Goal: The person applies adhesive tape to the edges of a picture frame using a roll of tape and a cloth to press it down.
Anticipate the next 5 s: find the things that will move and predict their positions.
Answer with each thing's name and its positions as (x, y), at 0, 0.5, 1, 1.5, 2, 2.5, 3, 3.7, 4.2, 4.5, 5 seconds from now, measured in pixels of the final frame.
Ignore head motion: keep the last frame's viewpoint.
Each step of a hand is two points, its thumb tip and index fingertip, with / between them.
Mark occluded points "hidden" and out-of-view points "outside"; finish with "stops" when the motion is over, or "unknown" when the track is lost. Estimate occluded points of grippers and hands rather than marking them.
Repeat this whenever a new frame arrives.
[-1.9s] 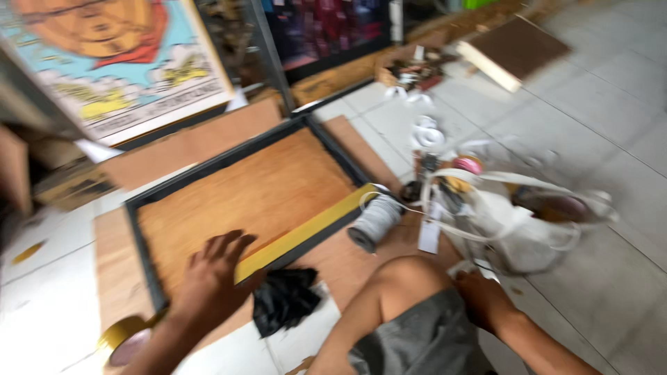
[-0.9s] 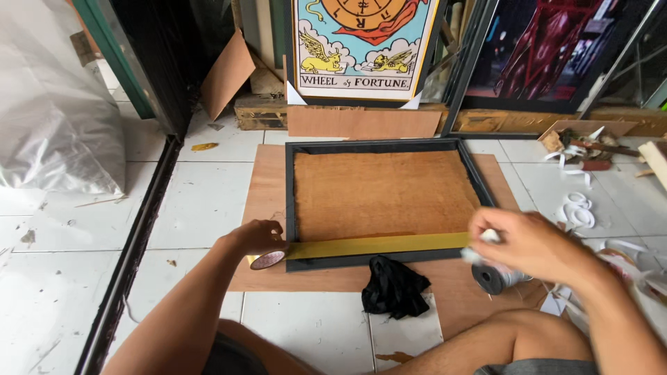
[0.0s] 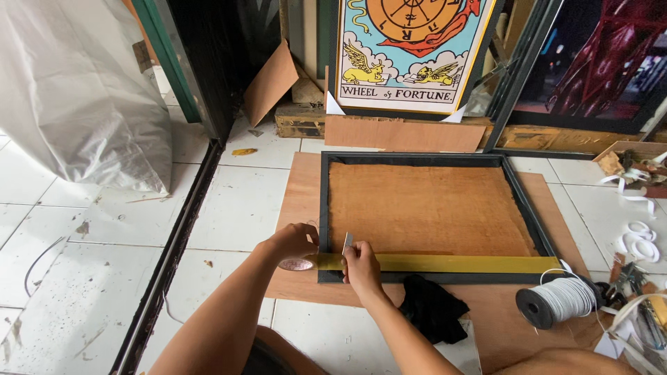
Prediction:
glossy yellow-brown tape roll: (298, 259) (295, 262) (299, 259) (298, 262) (301, 261) (301, 262) (311, 249) (298, 280) (285, 279) stops
tan tape roll with red-pink core: (657, 316) (657, 316) (657, 316) (657, 316) (657, 316) (657, 316) (657, 316) (657, 316) outside (664, 266) (357, 255)
small metal cutter blade: (347, 242) (337, 246) (338, 247) (329, 253) (322, 254) (321, 271) (411, 283) (421, 367) stops
spool of white cord: (558, 301) (558, 301) (558, 301) (558, 301) (558, 301) (558, 301) (558, 301) (558, 301) (558, 301) (558, 301) (588, 308)
left hand: (317, 250)/(320, 246) (320, 245)/(318, 241) (319, 242)/(321, 239) (320, 241)/(325, 240) (323, 243)/(325, 243) (322, 243)/(321, 244) (320, 250)/(319, 234) (317, 268)/(291, 266) outside/(455, 364) (489, 338)/(487, 312) (403, 287)/(379, 257)
right hand: (346, 248)/(346, 251) (334, 253)/(338, 252) (340, 253)/(343, 253) (330, 259)/(332, 255) (323, 257)/(325, 255) (324, 279)/(325, 277) (421, 292)/(424, 292) (527, 263)/(517, 278) outside outside (523, 301)/(527, 301)

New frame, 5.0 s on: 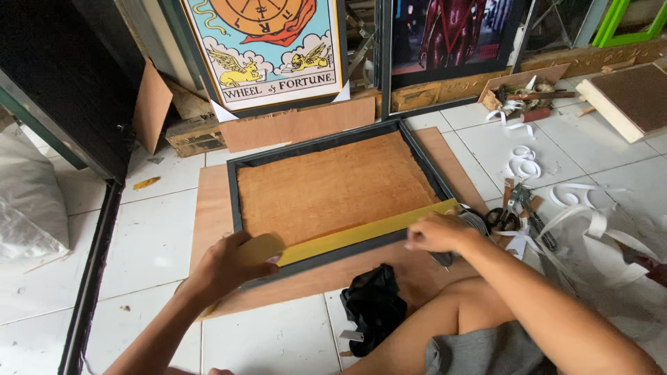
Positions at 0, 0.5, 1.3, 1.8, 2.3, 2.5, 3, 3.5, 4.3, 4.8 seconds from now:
tan tape roll with red-pink core: (261, 251) (279, 235) (208, 268) (188, 286) (191, 288) (192, 289) (194, 292) (194, 290) (176, 282) (175, 286)
spool of white cord: (462, 235) (539, 270) stops
left hand: (279, 270)/(260, 248) (267, 242)/(275, 229) (212, 287)/(209, 261) (202, 273)/(195, 276) (219, 271)/(205, 273) (221, 270)/(204, 268) (223, 271)/(205, 269) (225, 273)/(204, 271) (225, 269)/(210, 268) (228, 268)/(211, 261)
right hand: (408, 247)/(415, 245) (399, 238)/(407, 236) (431, 195)/(439, 191) (454, 207)/(458, 208) (456, 205)/(461, 206) (456, 205)/(461, 206) (456, 206)/(469, 198) (455, 196)/(466, 206) (464, 209)/(469, 208) (462, 208)/(470, 208)

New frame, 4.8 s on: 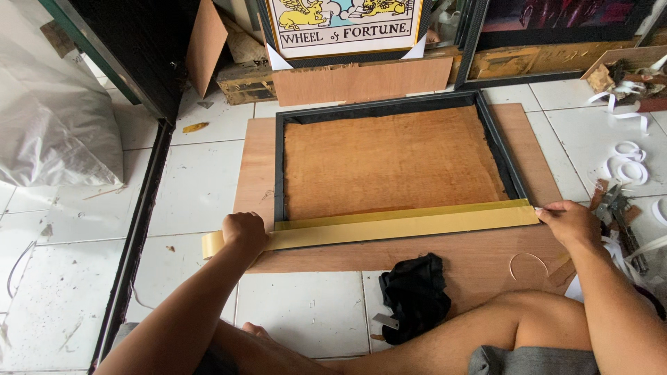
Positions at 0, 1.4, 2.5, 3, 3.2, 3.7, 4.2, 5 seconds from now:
small metal cutter blade: (386, 321) (386, 321) (386, 321) (386, 321) (386, 321) (386, 321) (386, 321) (419, 260)
black cloth: (415, 296) (436, 223) (298, 236) (503, 218) (540, 214) (340, 234) (310, 246) (342, 301)
left hand: (266, 233)/(251, 223) (265, 228)/(275, 213) (277, 223)/(285, 213) (273, 224)/(285, 204) (270, 222)/(288, 205) (275, 223)/(293, 205) (278, 221)/(292, 205) (292, 207)/(282, 209)
right hand: (535, 211)/(544, 211) (428, 241)/(435, 221) (298, 256)/(283, 245) (501, 222)/(510, 217) (537, 229)/(545, 202) (331, 254)/(317, 244) (302, 270)/(288, 256) (423, 268)/(423, 257)

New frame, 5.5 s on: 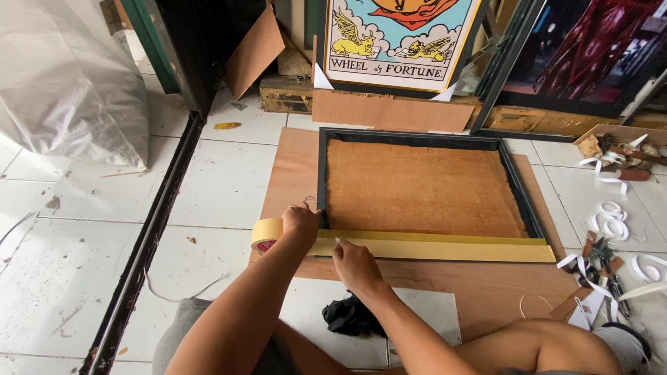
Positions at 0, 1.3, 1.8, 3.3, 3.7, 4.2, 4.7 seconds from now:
black picture frame with wooden backing: (423, 193) (423, 193) (423, 193) (430, 196) (458, 99) outside (496, 161)
tan tape roll with red-pink core: (268, 234) (268, 234) (308, 234) hidden hidden hidden hidden
small metal cutter blade: (338, 242) hidden (374, 257) hidden hidden hidden hidden
left hand: (324, 211)/(307, 219) (319, 220)/(307, 217) (318, 253)/(310, 208) (333, 187)/(326, 204) (313, 135)/(302, 146) (249, 137)/(231, 170) (366, 172)/(369, 181)
right hand: (335, 245)/(338, 257) (330, 258)/(333, 264) (376, 267)/(387, 270) (576, 215)/(558, 231) (663, 94)/outside outside (575, 212)/(547, 233)

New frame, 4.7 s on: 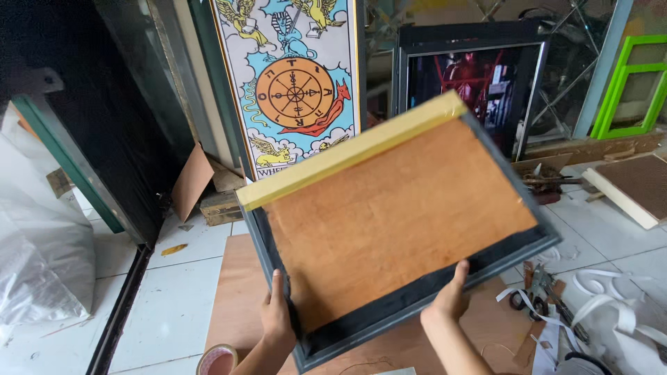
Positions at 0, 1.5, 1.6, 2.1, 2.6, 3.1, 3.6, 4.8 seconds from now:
black picture frame with wooden backing: (396, 229) (377, 274) stops
glossy yellow-brown tape roll: (218, 361) (314, 324) (322, 314) (327, 308) (329, 305) (329, 306) (332, 307) (335, 309)
left hand: (275, 273)/(288, 278) (306, 334)/(299, 332) (321, 330)/(313, 327) (336, 323)/(331, 316) (341, 320)/(333, 320) (337, 323)/(336, 322) (341, 324)/(336, 322) (341, 318)/(338, 319)
right hand: (461, 261)/(458, 283) (339, 336)/(338, 303) (332, 331)/(331, 291) (339, 326)/(348, 298) (342, 315)/(365, 303) (350, 317)/(362, 308) (355, 304)/(356, 280) (350, 309)/(353, 293)

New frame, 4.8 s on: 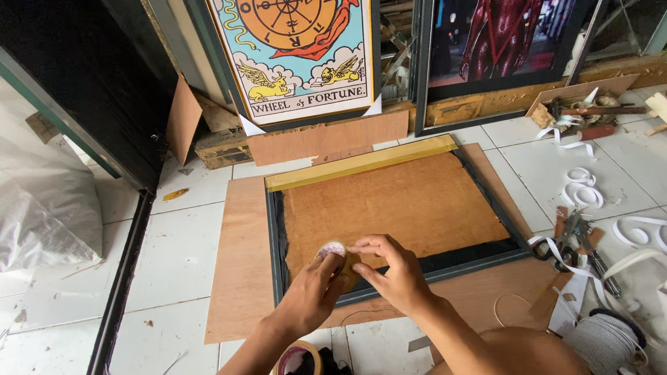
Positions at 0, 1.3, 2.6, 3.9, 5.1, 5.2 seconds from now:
glossy yellow-brown tape roll: (338, 265) (338, 267) (342, 265) (231, 312) (250, 303) (250, 304)
left hand: (344, 275)/(341, 275) (338, 265)/(331, 270) (353, 268)/(332, 259) (239, 294)/(241, 299) (259, 288)/(253, 289) (260, 288)/(253, 291)
right hand: (355, 264)/(358, 248) (356, 259)/(352, 259) (363, 249)/(359, 258) (518, 230)/(519, 229) (520, 233)/(531, 231) (515, 226)/(526, 234)

